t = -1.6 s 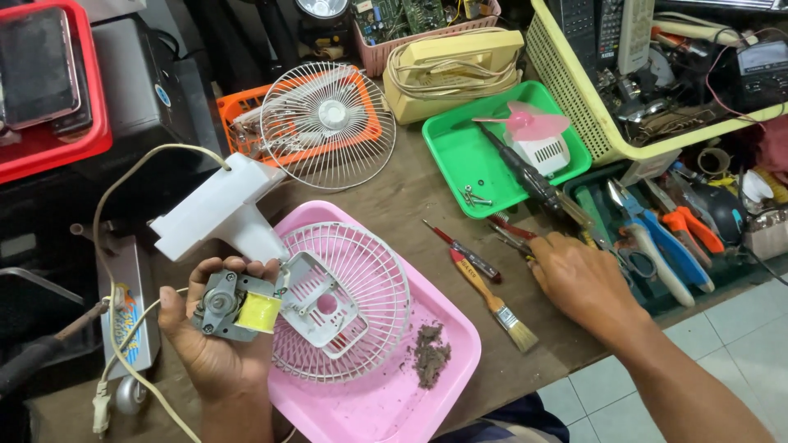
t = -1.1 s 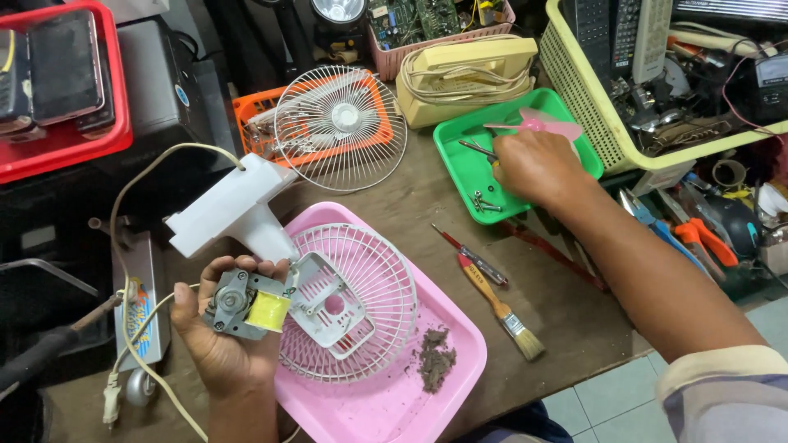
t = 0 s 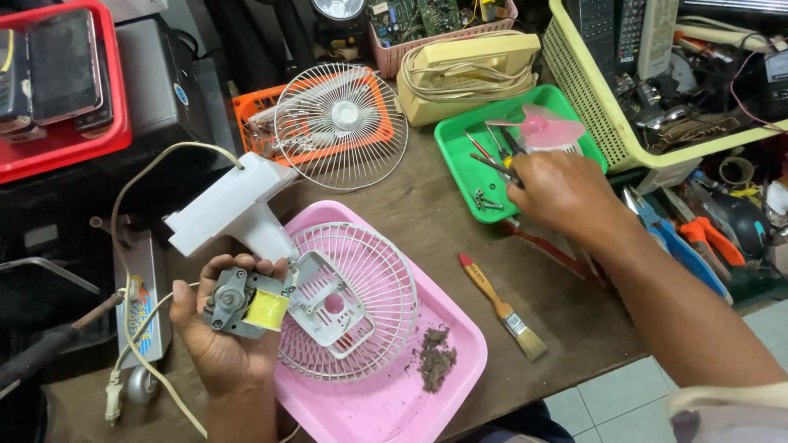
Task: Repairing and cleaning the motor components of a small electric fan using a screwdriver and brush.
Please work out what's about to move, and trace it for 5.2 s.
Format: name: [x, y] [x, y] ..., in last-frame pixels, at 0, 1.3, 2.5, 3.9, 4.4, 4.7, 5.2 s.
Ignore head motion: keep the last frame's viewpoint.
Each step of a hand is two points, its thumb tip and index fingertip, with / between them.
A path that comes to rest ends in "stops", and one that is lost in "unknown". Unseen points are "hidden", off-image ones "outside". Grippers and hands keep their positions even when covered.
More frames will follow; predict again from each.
grey fan motor with yellow coil: [248, 304] [247, 303] [247, 300] [247, 304] [239, 313] [273, 296] [280, 299]
black-handled screwdriver: [507, 174] [564, 213] [667, 259] [546, 286] [454, 285] [492, 289] [466, 249]
red and clear tester screwdriver: [485, 154] [495, 172] stops
wooden-handled paintbrush: [504, 309] [539, 205] [640, 237] [640, 237] hidden hidden hidden
pink plastic tray: [376, 336] [376, 336] [376, 336] [376, 336] [371, 337] [405, 334] [370, 345]
white fan body with rear grille: [291, 252] [291, 252] [291, 252] [282, 260] [256, 263] [279, 251] [284, 248]
left hand: [178, 285]/[226, 264] [179, 284]/[227, 264] [183, 280]/[229, 260] [188, 287]/[233, 265] [184, 292]/[224, 270] [222, 267]/[265, 252] [231, 275]/[278, 257]
right hand: [517, 188]/[532, 189] [553, 235]/[561, 220] [645, 260]/[648, 257] [540, 300]/[533, 277] [447, 311]/[443, 277] [480, 308]/[482, 281] [473, 279]/[452, 220]

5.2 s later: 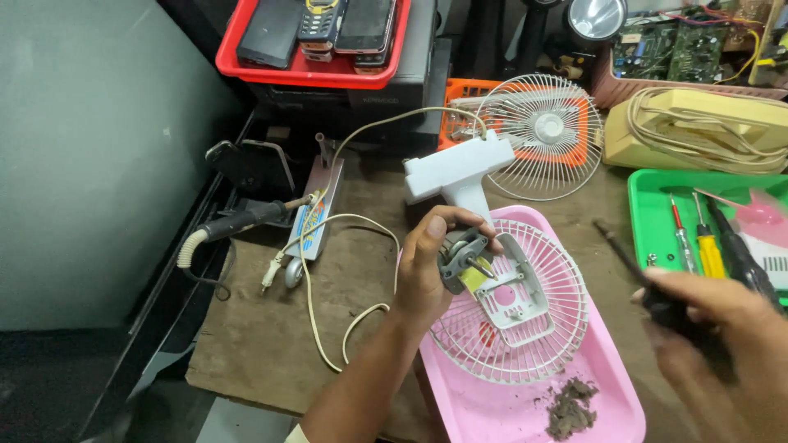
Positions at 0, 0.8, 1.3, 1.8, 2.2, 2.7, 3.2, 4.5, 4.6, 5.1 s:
black-handled screwdriver: [659, 302] [529, 331] [531, 329] [529, 327] [528, 327] [539, 334] [540, 328] stops
white fan body with rear grille: [483, 219] [468, 227] stops
left hand: [441, 221]/[477, 224] [425, 229]/[463, 232] [429, 230]/[465, 231] [432, 233]/[467, 231] [433, 235]/[467, 231] [442, 251]/[471, 232] [429, 258]/[467, 230] [420, 263]/[467, 231] stops
right hand: [652, 334]/[656, 267] [541, 360]/[536, 319] [543, 355]/[537, 318] [542, 355]/[536, 317] [539, 357]/[533, 318] [548, 364]/[549, 323] [543, 347]/[559, 316] [534, 338]/[563, 314] [539, 333]/[565, 318] [530, 334]/[561, 315]

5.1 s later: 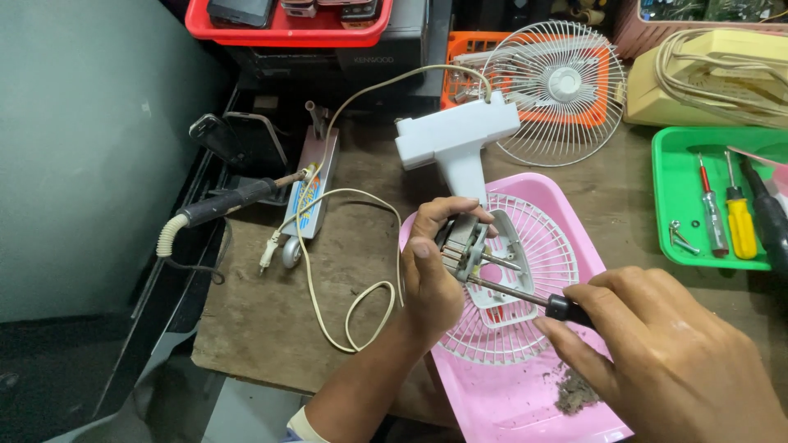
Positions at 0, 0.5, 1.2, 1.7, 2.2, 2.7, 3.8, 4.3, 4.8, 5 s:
grey fan motor with yellow coil: [462, 246] [464, 245] [464, 246] [472, 243] [477, 234] [492, 233] [500, 236] [489, 236] [500, 237] [496, 240]
black-handled screwdriver: [555, 306] [576, 311] [536, 253] [547, 247] [570, 215] [569, 217] [576, 215] [573, 219] [571, 221] [567, 225]
white fan body with rear grille: [474, 201] [474, 201] [474, 201] [474, 201] [462, 202] [452, 209] stops
left hand: [419, 245]/[473, 208] [419, 242]/[473, 207] [419, 244]/[478, 198] [437, 266]/[488, 193] [514, 279]/[468, 170] [517, 280]/[474, 179] [520, 287]/[481, 185] [507, 286]/[490, 193] [518, 272]/[484, 180] [519, 278]/[473, 177]
right hand: [542, 319]/[577, 298] [576, 311]/[579, 287] [511, 262]/[523, 257] [518, 259]/[527, 251] [537, 228]/[541, 225] [541, 231]/[542, 229] [553, 233]/[551, 233] [546, 234]/[545, 233] [543, 239]/[546, 241] [538, 246]/[539, 245]

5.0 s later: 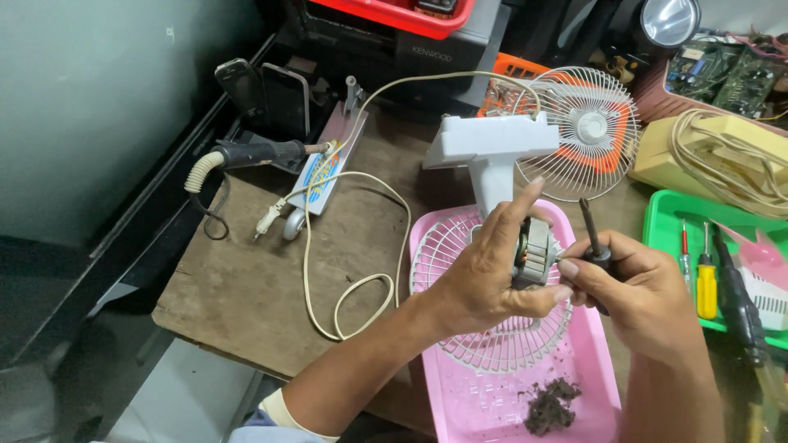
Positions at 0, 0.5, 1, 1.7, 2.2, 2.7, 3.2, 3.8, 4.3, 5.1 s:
grey fan motor with yellow coil: [533, 252] [521, 236] [522, 230] [523, 233] [526, 233] [525, 232] [527, 237] [530, 239] [535, 247] [536, 251]
black-handled screwdriver: [597, 252] [617, 254] [626, 314] [603, 312] [604, 312] [600, 313] [636, 293] [614, 283] stops
white fan body with rear grille: [496, 212] [505, 205] [523, 204] [517, 202] stops
left hand: [559, 291]/[537, 186] [544, 260]/[529, 181] [527, 227]/[525, 175] [531, 234]/[531, 183] [533, 241]/[534, 188] [535, 244]/[531, 184] [537, 252]/[536, 193] [542, 257]/[543, 201] [550, 271]/[551, 212] [549, 273]/[555, 218]
right hand: [565, 267]/[564, 266] [613, 284]/[599, 238] [633, 349]/[628, 301] [611, 345]/[606, 301] [610, 339]/[615, 309] [595, 343]/[610, 301] [642, 315]/[636, 284] [620, 306]/[611, 282] [622, 291]/[606, 302] [599, 298]/[621, 283]

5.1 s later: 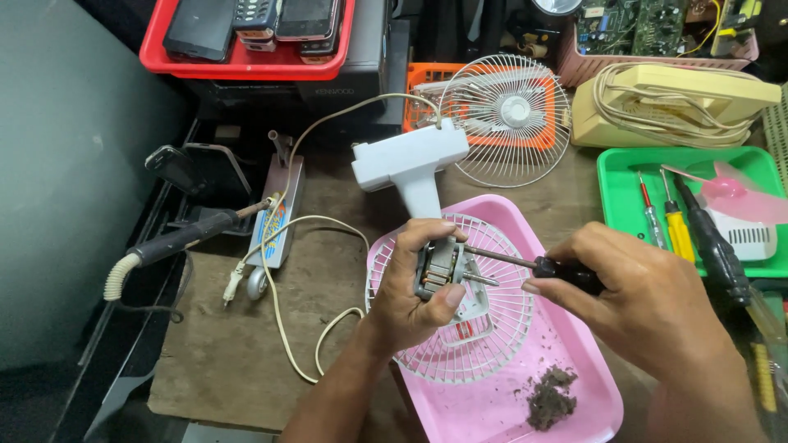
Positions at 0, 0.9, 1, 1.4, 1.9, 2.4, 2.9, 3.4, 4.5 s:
grey fan motor with yellow coil: [441, 267] [440, 265] [440, 265] [438, 264] [436, 261] [438, 261] [432, 261] stops
black-handled screwdriver: [542, 267] [541, 269] [541, 268] [540, 261] [538, 267] [539, 265] [537, 264] [535, 267] [502, 316]
left hand: [458, 286]/[452, 231] [458, 285]/[449, 229] [459, 284]/[450, 229] [455, 283]/[448, 227] [453, 285]/[444, 225] [435, 284]/[442, 223] [434, 281]/[437, 226] [432, 280]/[435, 226] [429, 268]/[432, 220]
right hand: [533, 289]/[553, 268] [539, 293]/[550, 262] [539, 291]/[553, 265] [545, 283]/[565, 277] [544, 290]/[561, 271] [544, 293]/[560, 273] [547, 286]/[561, 280] [543, 290]/[555, 272] [480, 297]/[481, 253]

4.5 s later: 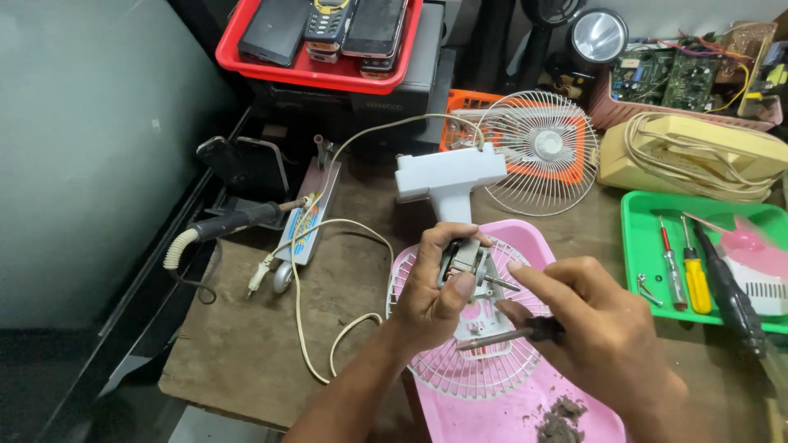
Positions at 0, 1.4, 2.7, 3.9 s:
grey fan motor with yellow coil: [465, 266] [466, 263] [444, 254] [454, 253]
black-handled screwdriver: [532, 330] [505, 314] [477, 252] [514, 267]
left hand: [468, 275]/[473, 232] [474, 278]/[480, 234] [410, 215]/[443, 204] [430, 227]/[448, 210]
right hand: [510, 310]/[518, 267] [490, 292]/[488, 270] [479, 254]/[448, 225] [482, 265]/[494, 252]

